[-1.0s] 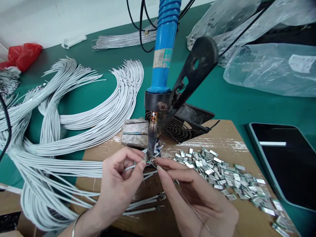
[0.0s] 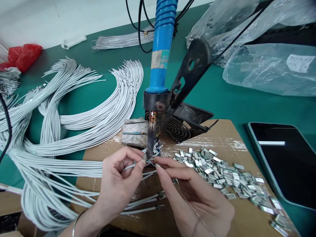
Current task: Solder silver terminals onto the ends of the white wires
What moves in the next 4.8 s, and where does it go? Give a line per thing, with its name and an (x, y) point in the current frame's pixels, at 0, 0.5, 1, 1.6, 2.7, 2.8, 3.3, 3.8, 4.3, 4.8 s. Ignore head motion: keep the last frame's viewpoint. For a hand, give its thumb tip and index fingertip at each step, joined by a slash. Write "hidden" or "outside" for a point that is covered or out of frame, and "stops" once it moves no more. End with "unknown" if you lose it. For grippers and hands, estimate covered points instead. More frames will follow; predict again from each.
white wire with silver terminal: (129, 167) (129, 167) (130, 173) (132, 204) (141, 208) (143, 212) hidden hidden hidden hidden
thin solder wire: (183, 196) (183, 197) (191, 202) (194, 233) outside outside outside (188, 231) (188, 229) (189, 224)
left hand: (144, 157)/(144, 165) (143, 158)/(144, 165) (144, 164)/(143, 172) (148, 193)/(147, 200) (125, 209)/(127, 209) (129, 213)/(133, 203) (148, 205)/(142, 214) (148, 198)/(145, 210) (149, 198)/(147, 209) (149, 197)/(147, 209)
right hand: (159, 169)/(161, 178) (159, 171)/(161, 179) (167, 167)/(168, 172) (159, 190)/(157, 201) (166, 202)/(164, 220) (164, 202)/(162, 221) (161, 194)/(163, 221) (156, 201)/(149, 199) (159, 199)/(150, 201) (160, 190)/(154, 207)

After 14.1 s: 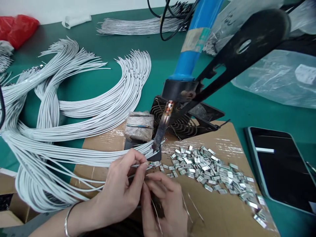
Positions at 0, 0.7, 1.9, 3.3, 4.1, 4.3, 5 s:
white wire with silver terminal: (133, 167) (132, 167) (133, 156) stops
thin solder wire: (156, 213) (170, 211) (188, 189) stops
left hand: (144, 162)/(145, 170) (147, 160)/(143, 170) (151, 149)/(147, 156) stops
right hand: (147, 183)/(148, 173) (154, 180)/(156, 191) (165, 166)/(171, 177) (164, 164)/(170, 176) stops

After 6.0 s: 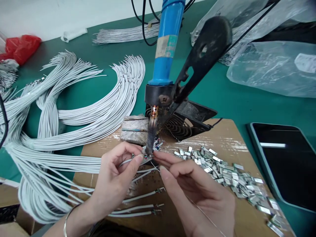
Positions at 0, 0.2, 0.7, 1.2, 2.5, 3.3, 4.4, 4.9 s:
white wire with silver terminal: (126, 161) (127, 161) (127, 161) (127, 161) (127, 161) (129, 172) hidden hidden
thin solder wire: (189, 199) (190, 199) (190, 200) (189, 198) (189, 198) (206, 182) hidden hidden
small bunch of white wires with terminals: (136, 207) (136, 207) (136, 207) (136, 207) (136, 207) (136, 207) (112, 229) (98, 229)
left hand: (144, 153)/(143, 160) (145, 154)/(143, 160) (145, 153)/(142, 159) (145, 153)/(142, 158) (146, 153)/(143, 159) (144, 166)/(142, 173) (101, 220)/(107, 225) (92, 177)/(89, 172)
right hand: (160, 164)/(167, 183) (160, 164)/(166, 182) (159, 165)/(165, 182) (161, 165)/(165, 182) (159, 165)/(163, 181) (207, 172)/(192, 173) outside unknown

